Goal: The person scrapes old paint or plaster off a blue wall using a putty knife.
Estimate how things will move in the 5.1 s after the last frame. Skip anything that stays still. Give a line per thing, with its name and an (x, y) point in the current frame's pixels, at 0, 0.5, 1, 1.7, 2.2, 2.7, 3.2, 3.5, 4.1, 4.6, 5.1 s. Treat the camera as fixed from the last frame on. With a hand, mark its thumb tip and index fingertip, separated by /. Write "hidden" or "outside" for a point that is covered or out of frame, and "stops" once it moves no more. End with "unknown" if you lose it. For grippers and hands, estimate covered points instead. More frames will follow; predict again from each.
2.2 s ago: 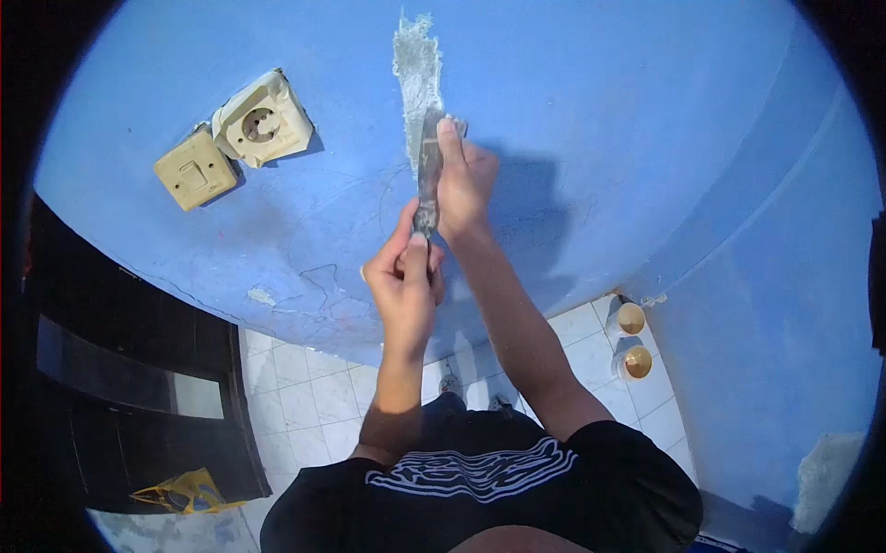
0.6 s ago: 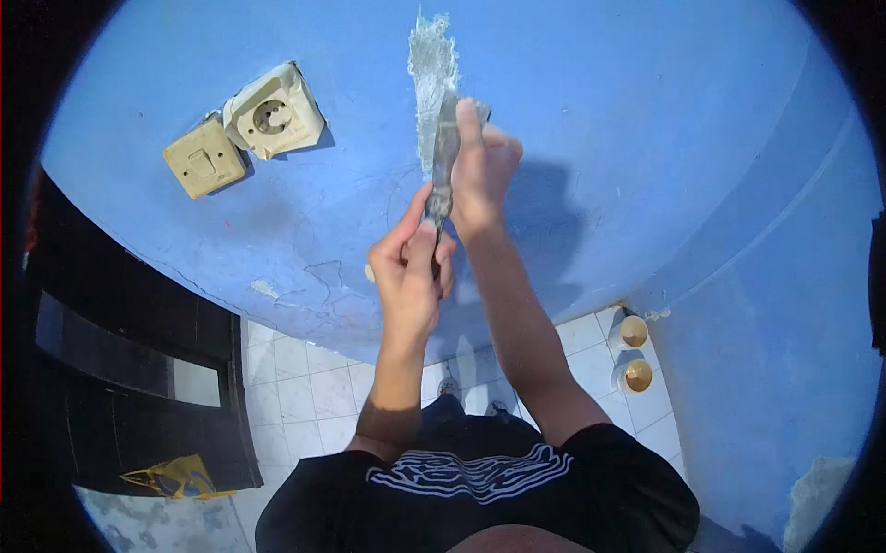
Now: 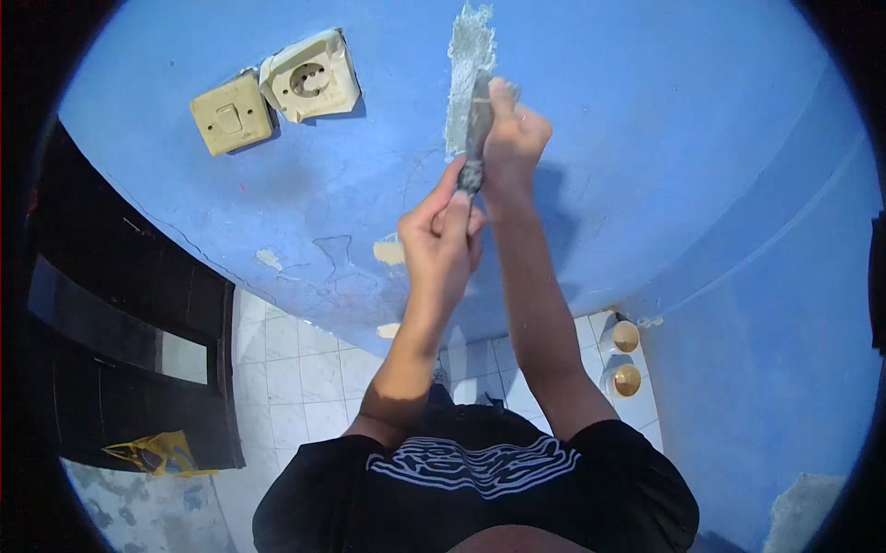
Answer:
metal putty knife with black handle: (475, 148) (483, 123) (467, 284) (492, 343) (460, 349) (480, 322) (461, 327) (446, 210) (425, 178) (453, 163) (473, 169)
left hand: (462, 189)/(464, 156) (465, 171)/(469, 140) (455, 311)/(458, 288) (479, 353)/(475, 362) (436, 357)/(443, 343) (469, 343)/(464, 343) (453, 346)/(451, 329) (441, 254)/(438, 214) (402, 224)/(405, 189) (438, 205)/(439, 178) (459, 211)/(453, 189)
right hand: (503, 78)/(487, 116) (512, 61)/(492, 98) (547, 374)/(549, 366) (521, 347)/(515, 324) (483, 379)/(479, 351) (506, 352)/(498, 351) (492, 353)/(495, 334) (475, 251)/(482, 213) (466, 124)/(448, 127) (482, 118)/(469, 132) (494, 122)/(478, 137)

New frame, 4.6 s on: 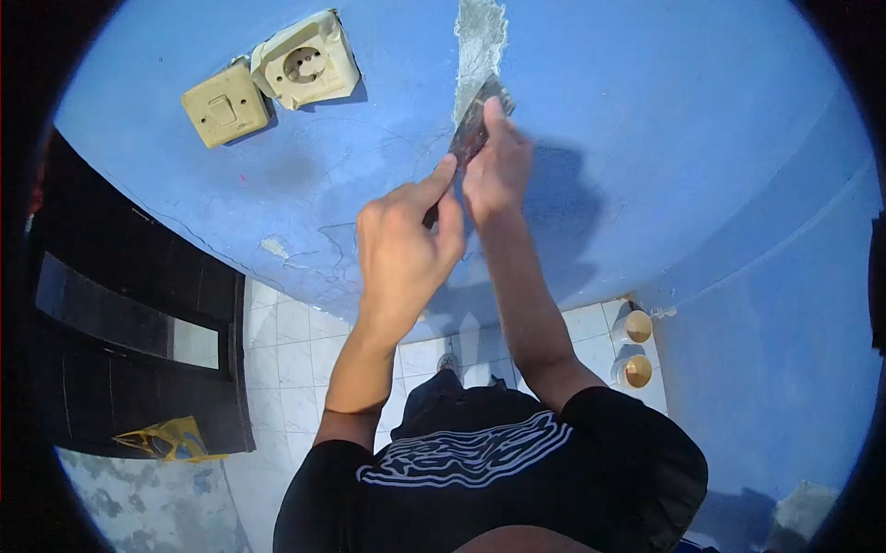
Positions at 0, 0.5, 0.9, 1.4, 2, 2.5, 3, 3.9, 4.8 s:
metal putty knife with black handle: (462, 149) (484, 155) (495, 158) (496, 147) (498, 134) (491, 136) (500, 132) (498, 139) (500, 156)
left hand: (446, 195)/(446, 166) (469, 200)/(462, 177) (486, 201)/(480, 177) (489, 191)/(486, 169) (490, 179)/(485, 157) (484, 174)/(483, 153) (495, 180)/(492, 157) (494, 175)/(493, 153) (496, 192)/(494, 172)
right hand: (493, 101)/(480, 116) (506, 105)/(490, 121) (515, 97)/(500, 129) (513, 88)/(498, 114) (521, 75)/(504, 103) (516, 66)/(498, 86) (521, 68)/(501, 85) (519, 67)/(502, 82) (516, 86)/(506, 110)

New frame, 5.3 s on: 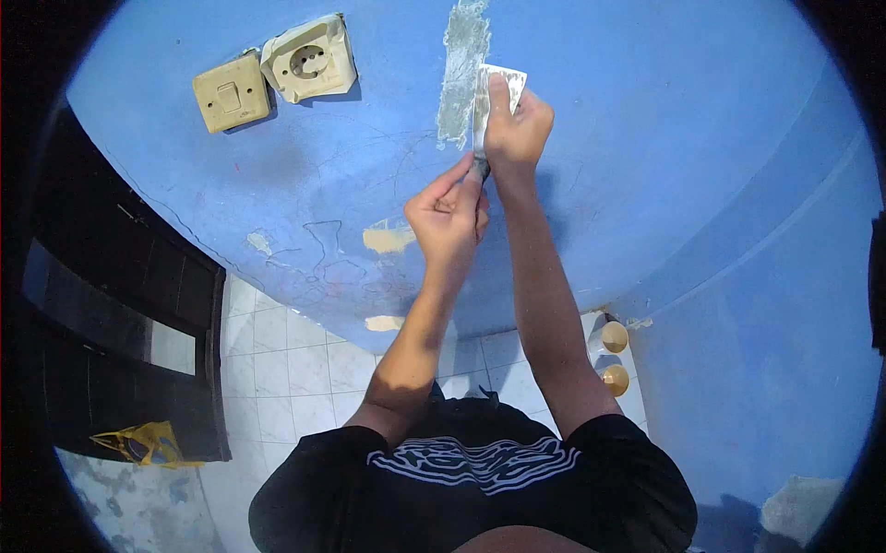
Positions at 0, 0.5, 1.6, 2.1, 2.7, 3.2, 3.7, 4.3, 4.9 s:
metal putty knife with black handle: (482, 138) (483, 139) (479, 124) (478, 145) (477, 144) (480, 149) (476, 161) (467, 156) (469, 156)
left hand: (477, 174)/(474, 156) (482, 177)/(477, 158) (469, 164)/(468, 144) (469, 182)/(470, 163) (469, 175)/(469, 158) (469, 171)/(471, 154) (465, 172)/(470, 157) (457, 188)/(461, 171) (459, 190)/(461, 171)
right hand: (497, 81)/(486, 106) (497, 82)/(485, 99) (497, 66)/(482, 87) (494, 83)/(480, 108) (496, 80)/(482, 104) (499, 77)/(482, 99) (498, 79)/(483, 105) (493, 97)/(479, 110) (490, 95)/(474, 110)

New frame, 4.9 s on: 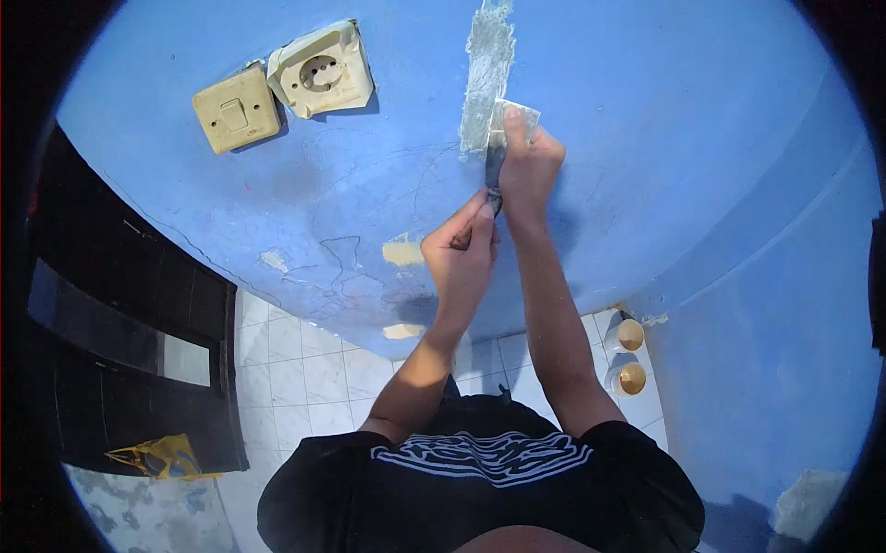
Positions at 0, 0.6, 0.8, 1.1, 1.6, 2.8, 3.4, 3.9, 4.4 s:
metal putty knife with black handle: (496, 170) (447, 239) (453, 237) (467, 208) (471, 210) (467, 211) (470, 200) (471, 202) (475, 205)
left hand: (487, 207)/(488, 185) (441, 277)/(435, 241) (443, 270)/(444, 239) (455, 255)/(458, 222) (460, 254)/(462, 225) (464, 244)/(461, 217) (460, 242)/(461, 216) (460, 247)/(459, 220) (474, 244)/(467, 222)
right hand: (515, 105)/(498, 121) (475, 189)/(459, 203) (475, 187)/(457, 206) (491, 163)/(470, 195) (493, 160)/(472, 192) (496, 149)/(473, 182) (496, 150)/(474, 180) (495, 160)/(472, 180) (497, 161)/(474, 181)

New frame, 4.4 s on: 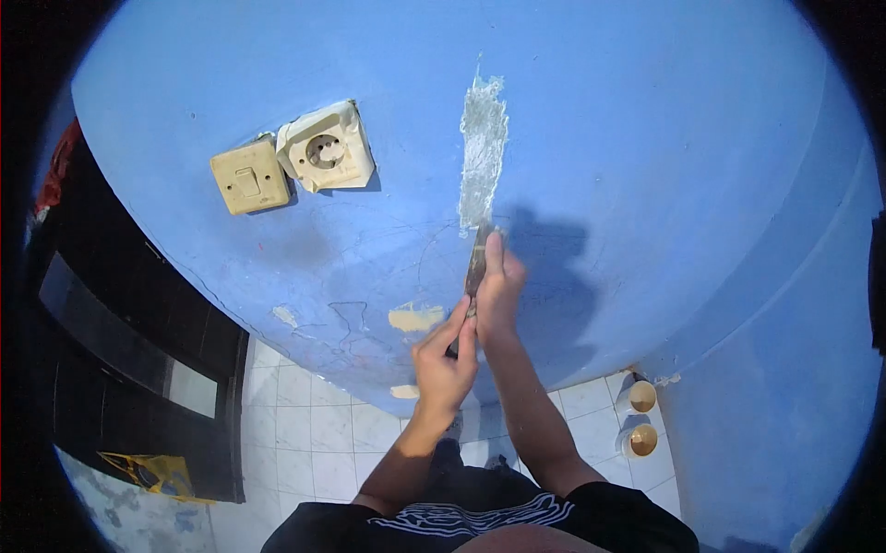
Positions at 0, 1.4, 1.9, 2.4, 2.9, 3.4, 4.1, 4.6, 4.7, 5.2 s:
metal putty knife with black handle: (473, 281) (467, 282) (469, 276) (476, 266) (477, 260) (475, 251) (475, 255) (487, 246) (479, 250) (490, 250)
left hand: (470, 320)/(464, 298) (461, 318)/(459, 294) (461, 311)/(461, 287) (461, 309)/(459, 284) (463, 302)/(460, 278) (462, 293)/(456, 271) (467, 290)/(462, 267) (472, 289)/(469, 265) (472, 281)/(469, 258) (486, 282)/(482, 258)
right hand: (497, 237)/(475, 256) (498, 230)/(474, 257) (501, 222)/(472, 244) (507, 215)/(477, 239) (509, 207)/(483, 237) (510, 201)/(479, 227) (515, 194)/(483, 224) (522, 185)/(490, 217) (521, 181)/(493, 215) (516, 182)/(494, 206)

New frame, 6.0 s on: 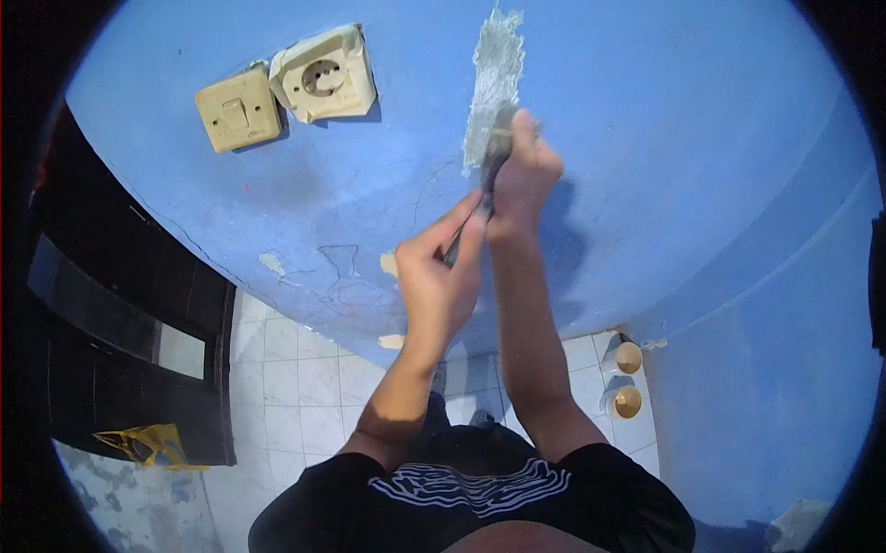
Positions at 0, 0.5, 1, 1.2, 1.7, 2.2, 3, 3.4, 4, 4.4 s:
metal putty knife with black handle: (490, 178) (494, 172) (458, 299) (431, 251) (432, 163) (434, 138) (446, 138) (450, 153) (454, 294) (493, 188)
left hand: (477, 213)/(473, 188) (482, 209)/(482, 186) (445, 318)/(446, 297) (416, 290)/(416, 261) (413, 185)/(409, 180) (439, 148)/(427, 151) (445, 144)/(428, 161) (456, 180)/(440, 189) (438, 323)/(442, 294) (479, 234)/(481, 195)
right hand: (528, 110)/(497, 135) (538, 109)/(507, 138) (537, 407)/(539, 402) (532, 455)/(536, 446) (436, 186)/(454, 144) (414, 83)/(447, 116) (408, 98)/(451, 123) (425, 114)/(459, 141) (446, 281)/(452, 279) (512, 164)/(505, 174)

